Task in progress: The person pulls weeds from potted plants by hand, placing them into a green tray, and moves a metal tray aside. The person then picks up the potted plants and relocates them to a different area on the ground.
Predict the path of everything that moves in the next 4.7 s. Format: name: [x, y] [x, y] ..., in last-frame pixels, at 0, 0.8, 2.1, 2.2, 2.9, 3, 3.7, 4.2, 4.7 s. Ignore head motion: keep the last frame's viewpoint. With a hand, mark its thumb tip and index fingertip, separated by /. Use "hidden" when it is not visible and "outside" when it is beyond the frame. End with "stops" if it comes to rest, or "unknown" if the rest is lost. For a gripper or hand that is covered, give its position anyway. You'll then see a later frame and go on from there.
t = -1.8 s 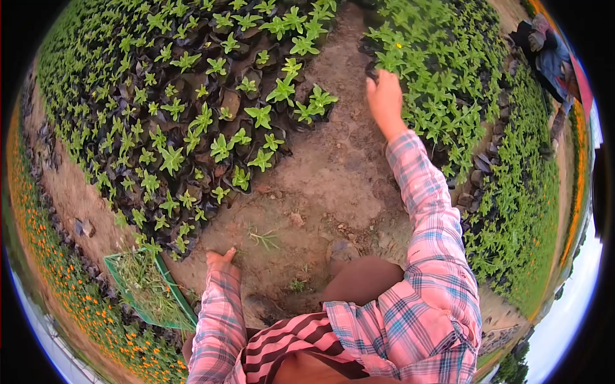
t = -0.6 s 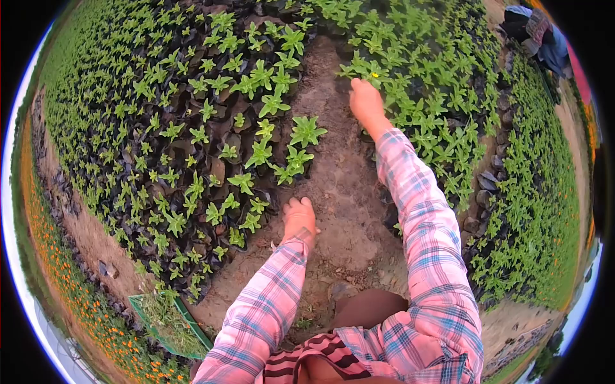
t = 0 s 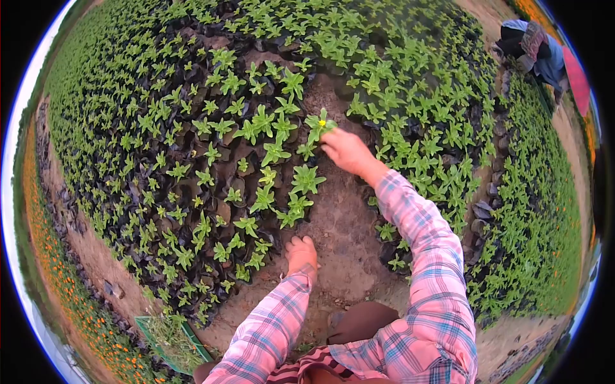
leafy seedling in a black bag pot: [357, 108] [323, 80] [294, 84] [294, 84] [294, 84] [294, 84] hidden hidden hidden
bunch of seedlings in black bag pots: hidden hidden [321, 49] [324, 46] [336, 194] [337, 231] [244, 345] [216, 333] [225, 326]
left hand: [316, 262]/[304, 243] [315, 262]/[305, 244] [315, 261]/[305, 244] [315, 261]/[305, 243] [307, 246]/[306, 244] [307, 248]/[307, 243] [239, 351]/[236, 346] [210, 336]/[213, 333] [218, 329]/[216, 327]
right hand: [328, 147]/[326, 141] [339, 91]/[337, 88] [318, 58]/[318, 60] [319, 56]/[320, 58] [351, 210]/[351, 207] [348, 243]/[348, 241] [254, 345]/[252, 344] [228, 340]/[225, 339] [240, 332]/[240, 327]

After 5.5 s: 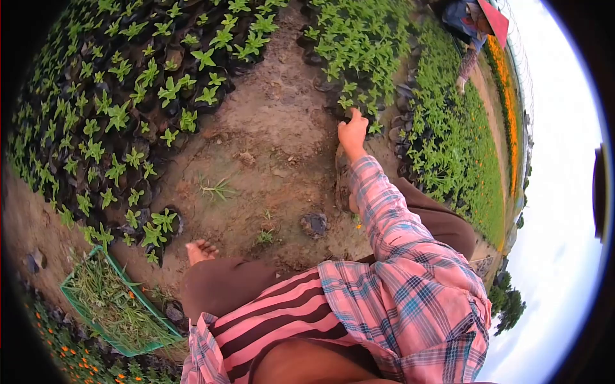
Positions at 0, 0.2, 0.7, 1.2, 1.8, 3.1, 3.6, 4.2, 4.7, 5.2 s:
small seedling in a black bag pot: [343, 106] [341, 106] [214, 157] [177, 174] stops
bunch of grassy weeds: [217, 189] [217, 189] [217, 189] [217, 189] [209, 199] [257, 220] [240, 218] [227, 216] [189, 251] hidden
pair of seedlings in grey-black bag pots: hidden hidden hidden hidden hidden hidden [362, 131] [356, 122] [230, 131] [214, 149]
left hand: [184, 243]/[200, 241] [201, 224]/[211, 226] [223, 218]/[218, 221] [216, 213]/[209, 210] [207, 214]/[206, 210] [254, 240]/[247, 239] [240, 216]/[242, 210] [234, 218]/[231, 213] [199, 258]/[195, 247] [127, 311]/[111, 318]
right hand: [345, 121]/[351, 111] [337, 122]/[339, 108] [229, 173]/[226, 168] [215, 184]/[221, 174] [201, 189]/[205, 193] [260, 217]/[272, 215] [266, 206]/[266, 203] [361, 127]/[365, 130] [246, 131]/[252, 134] [260, 162]/[252, 150]

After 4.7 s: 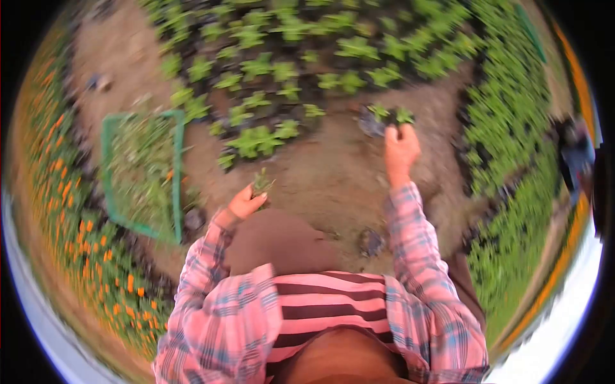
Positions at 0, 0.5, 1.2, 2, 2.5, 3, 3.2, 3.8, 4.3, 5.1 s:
pair of seedlings in grey-black bag pots: [382, 119] [350, 121] [350, 121] [350, 121] [359, 97] [366, 102] stops
green seedling in a black bag pot: hidden hidden [468, 140] [409, 101] stops
small seedling in a black bag pot: hidden hidden hidden hidden [476, 118] [476, 119] [460, 129] [431, 138] [406, 130] [434, 144]
left hand: [266, 194]/[268, 183] [152, 185]/[130, 177] [326, 138]/[331, 122] [346, 131]/[348, 134] [354, 102]/[356, 103] [389, 127]/[396, 139] [417, 129]/[424, 140] [412, 128]/[422, 131] [396, 123]/[396, 126] [418, 134]/[426, 143]
right hand: [393, 129]/[395, 135] [385, 161]/[387, 147] [463, 157]/[468, 149] [415, 122]/[412, 114] [461, 138]/[465, 129] [466, 135]/[469, 139] [457, 147]/[459, 149] [435, 154]/[436, 148] [480, 146]/[482, 142] [434, 161]/[443, 133]

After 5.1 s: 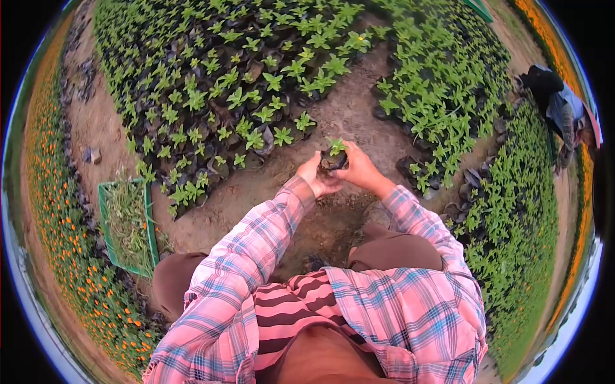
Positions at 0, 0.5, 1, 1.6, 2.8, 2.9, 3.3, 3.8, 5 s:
small seedling in a black bag pot: [334, 156] [333, 115] stops
pair of leafy seedlings in black bag pots: [386, 106] [386, 106] [388, 106] [356, 85] [364, 80] stops
leafy seedling in a black bag pot: hidden hidden hidden hidden [402, 41] [403, 40] [380, 54] stops
leafy seedling in a black bag pot: hidden hidden hidden hidden hidden hidden [410, 27] [402, 29] [387, 22]
left hand: [316, 152]/[333, 157] [292, 167]/[290, 175] [270, 179]/[253, 186] [272, 182]/[250, 182] [274, 186]/[250, 177] stops
right hand: [334, 172]/[340, 141] [331, 128]/[339, 107] [392, 122]/[392, 115] [371, 92]/[369, 86] [397, 51]/[400, 47] [400, 51]/[402, 48] [394, 59]/[391, 57] [396, 35]/[400, 35] [405, 33]/[406, 30]

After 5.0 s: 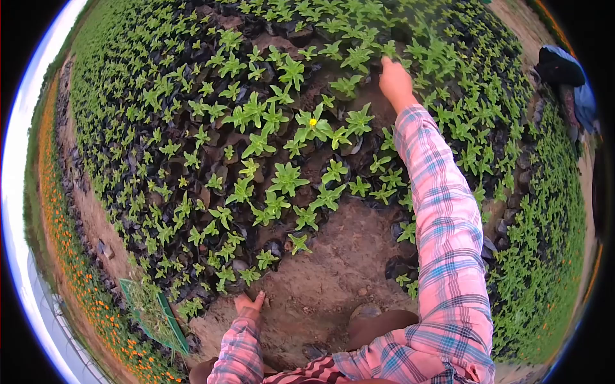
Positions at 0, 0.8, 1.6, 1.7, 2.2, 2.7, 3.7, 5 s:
green plastic tray of weeds: [153, 314] [153, 314] [153, 314] [153, 314] [153, 314] [153, 314] [153, 319] [211, 372]
leafy seedling in a black bag pot: [387, 54] [361, 89] [355, 97] hidden hidden hidden hidden hidden
small seedling in a black bag pot: [359, 188] [359, 188] [360, 189] [361, 188] [250, 325] [202, 330] stops
left hand: [263, 293]/[239, 285] [263, 295]/[238, 282] [265, 291]/[245, 289] [263, 292]/[248, 289] [214, 340]/[217, 335] [200, 338]/[202, 335] [184, 344]/[182, 342] [231, 377]/[229, 377]
right hand: [385, 71]/[386, 65] [390, 92]/[382, 87] [364, 209]/[365, 198] [365, 205]/[366, 198] [260, 328]/[259, 325] [212, 333]/[206, 330] [267, 306]/[267, 297] [407, 234]/[407, 229]

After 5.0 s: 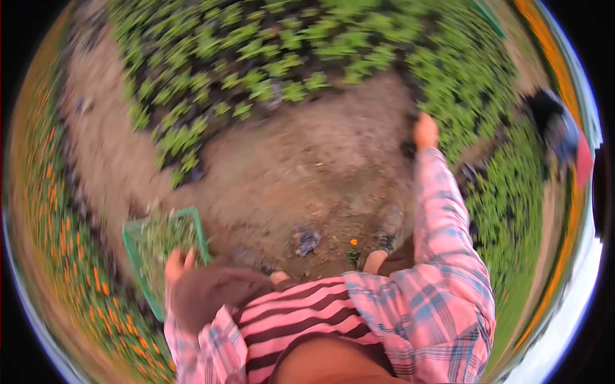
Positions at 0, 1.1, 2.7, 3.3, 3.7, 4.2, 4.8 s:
seedlings in black bag pots with a grass stalk: [415, 134] [213, 156] [219, 155] stops
tiny seedling in a black bag pot: hidden hidden hidden [414, 149] [411, 145] [272, 126] [274, 125]
left hand: [194, 254]/[190, 257] [219, 167]/[207, 171] [229, 179]/[214, 179] [229, 207]/[220, 208] [239, 208]/[219, 202] [241, 210]/[220, 203] [263, 195]/[255, 188]
right hand: [421, 119]/[420, 117] [214, 156]/[210, 150] [223, 171]/[212, 160] [410, 167]/[416, 154] [413, 155]/[412, 152] [289, 138]/[289, 135] [403, 84]/[404, 78]

